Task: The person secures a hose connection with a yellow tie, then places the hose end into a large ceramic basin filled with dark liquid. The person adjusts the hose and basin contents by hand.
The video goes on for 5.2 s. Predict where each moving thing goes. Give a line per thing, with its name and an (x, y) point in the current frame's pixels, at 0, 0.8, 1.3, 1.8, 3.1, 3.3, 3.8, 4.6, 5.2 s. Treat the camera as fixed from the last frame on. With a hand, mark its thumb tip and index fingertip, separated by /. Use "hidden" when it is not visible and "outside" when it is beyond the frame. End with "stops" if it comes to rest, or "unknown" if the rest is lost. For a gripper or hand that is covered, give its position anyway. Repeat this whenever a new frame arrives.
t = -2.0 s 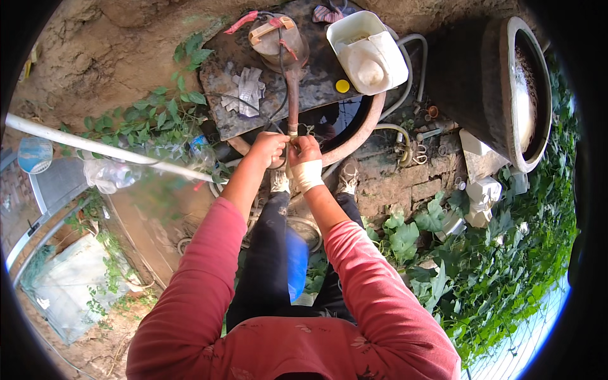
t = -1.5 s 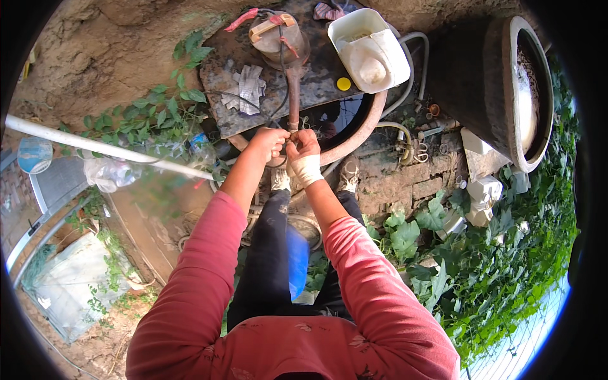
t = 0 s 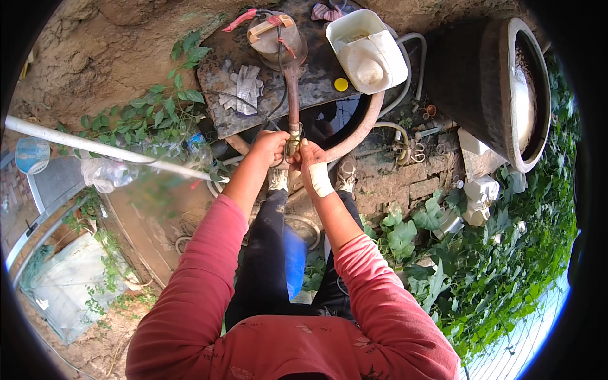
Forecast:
left hand: (290, 134)/(286, 139) (287, 146)/(284, 149) (277, 138)/(279, 140) (282, 145)/(283, 151) (283, 143)/(284, 153) (284, 134)/(284, 142) (283, 135)/(281, 138) (273, 127)/(274, 132) (267, 130)/(267, 130)
right hand: (302, 141)/(295, 150) (303, 136)/(304, 141) (304, 141)/(306, 144) (295, 141)/(301, 132) (294, 137)/(294, 145) (294, 136)/(296, 144) (305, 133)/(303, 136) (317, 149)/(321, 153) (320, 144)/(322, 144)

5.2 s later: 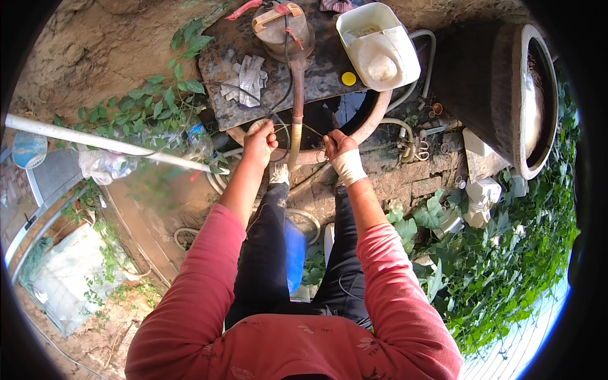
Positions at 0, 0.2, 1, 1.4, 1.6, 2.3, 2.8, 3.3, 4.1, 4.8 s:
thin yellow string tie: (301, 124) (300, 125) (300, 128) (296, 132) (297, 131) (294, 134) (293, 133) (294, 134) (294, 130) (299, 126)
left hand: (270, 123)/(270, 124) (281, 132)/(276, 129) (285, 128)/(277, 123) (291, 132)/(292, 139) (298, 137)/(297, 141) (289, 135)/(290, 138) (282, 136)/(283, 134) (284, 135)/(284, 137) (266, 123)/(278, 129) (280, 106)/(284, 117)
right hand: (325, 140)/(327, 140) (323, 140)/(327, 142) (312, 143)/(314, 146) (299, 146)/(301, 144) (287, 155)/(288, 152) (292, 133)/(286, 130) (292, 134)/(286, 136) (290, 139)/(286, 141) (313, 122)/(306, 128) (320, 105)/(318, 120)

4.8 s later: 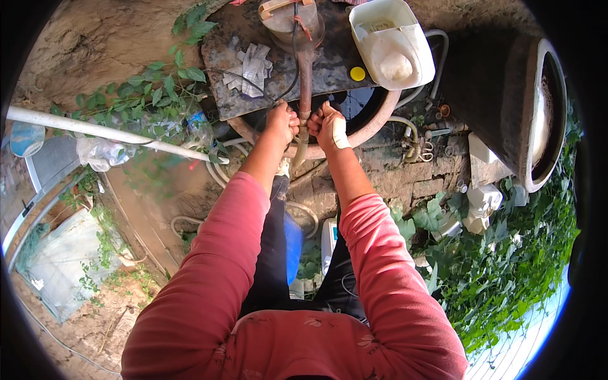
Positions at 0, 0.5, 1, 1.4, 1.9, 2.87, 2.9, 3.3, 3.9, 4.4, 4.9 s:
thin yellow string tie: (303, 120) (302, 121) (300, 120) (303, 120) (312, 122) (328, 122) (329, 122) (317, 129) (297, 121) (317, 120) (316, 121)
left hand: (284, 98)/(288, 110) (276, 100)/(280, 110) (291, 107)/(286, 112) (303, 108)/(306, 113) (316, 130)/(317, 121) (325, 133)/(325, 127) (326, 133)/(325, 128) (325, 131)/(321, 125) (313, 122)/(316, 126) (304, 113)/(304, 121) (308, 109)/(307, 113)
right hand: (326, 99)/(323, 114) (326, 99)/(321, 113) (324, 103)/(321, 111) (330, 105)/(327, 113) (342, 118)/(333, 123) (345, 124)/(345, 122) (347, 124)/(348, 124) (327, 131)/(328, 124) (276, 105)/(280, 101) (313, 114)/(312, 118) (308, 117)/(303, 115)

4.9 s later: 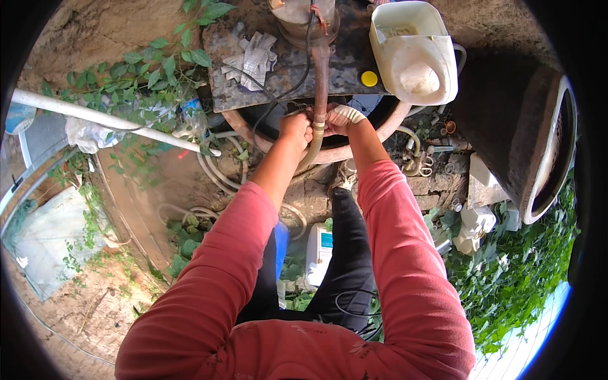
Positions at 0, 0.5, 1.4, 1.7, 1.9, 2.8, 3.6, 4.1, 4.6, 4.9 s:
thin yellow string tie: (317, 123) (315, 120) (312, 125) (314, 127) (315, 124) (324, 120) (332, 117) (314, 126) (303, 125) (304, 118)
left hand: (311, 109)/(308, 114) (282, 117)/(296, 117) (272, 115)/(284, 111) (272, 112)/(288, 109) (276, 107)/(292, 107) (317, 123)/(313, 115) (322, 135)/(313, 122) (300, 129)/(309, 129) (286, 122)/(299, 120) (285, 127)/(283, 111)
right hand: (309, 119)/(304, 116) (319, 113)/(313, 113) (333, 103)/(330, 98) (338, 100)/(334, 96) (347, 104)/(342, 99) (353, 120)/(353, 117) (347, 124)/(351, 112) (348, 129)/(359, 100) (312, 134)/(310, 126) (303, 139)/(301, 134)

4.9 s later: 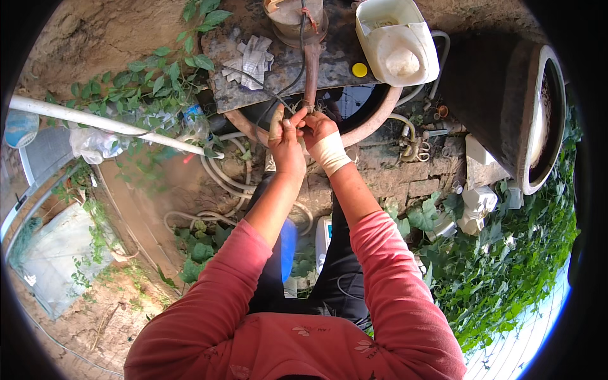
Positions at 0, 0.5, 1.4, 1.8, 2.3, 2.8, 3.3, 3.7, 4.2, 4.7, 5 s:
thin yellow string tie: (304, 109) (310, 112) (304, 123) (305, 120) (311, 125) (311, 126) (311, 127) (313, 120) (313, 115) (311, 119) (312, 120)
left hand: (288, 118)/(284, 105) (308, 133)/(291, 107) (260, 176)/(258, 170) (261, 127)/(259, 119) (302, 128)/(310, 119) (308, 129)/(311, 122) (302, 129)/(300, 123) (310, 122)/(313, 111) (312, 120)/(319, 115) (294, 120)/(296, 117) (292, 121)/(290, 118)
right hand: (304, 129)/(302, 124) (302, 129)/(302, 124) (311, 132)/(306, 127) (314, 130)/(308, 128) (317, 132)/(311, 128) (320, 132)/(316, 130) (321, 131)/(319, 128) (321, 131)/(318, 128) (320, 128)/(318, 124) (329, 126)/(330, 126) (328, 126)/(331, 127)

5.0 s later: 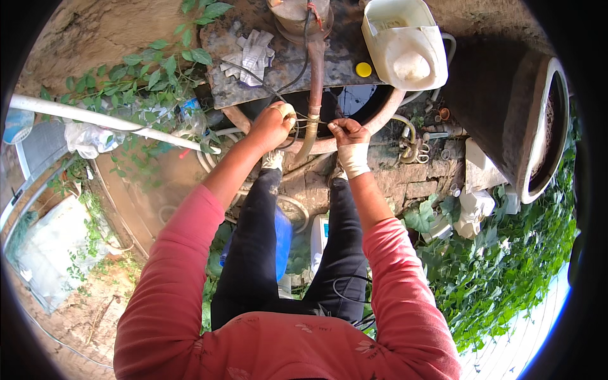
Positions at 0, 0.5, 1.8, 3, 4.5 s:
left hand: (292, 120)/(290, 117) (298, 114)/(300, 112) (291, 101)/(292, 109) (300, 123)/(297, 121) (311, 117)/(313, 112)
right hand: (329, 127)/(332, 127) (327, 116)/(324, 119) (333, 112)/(331, 114) (311, 121)/(311, 119) (320, 126)/(319, 121)

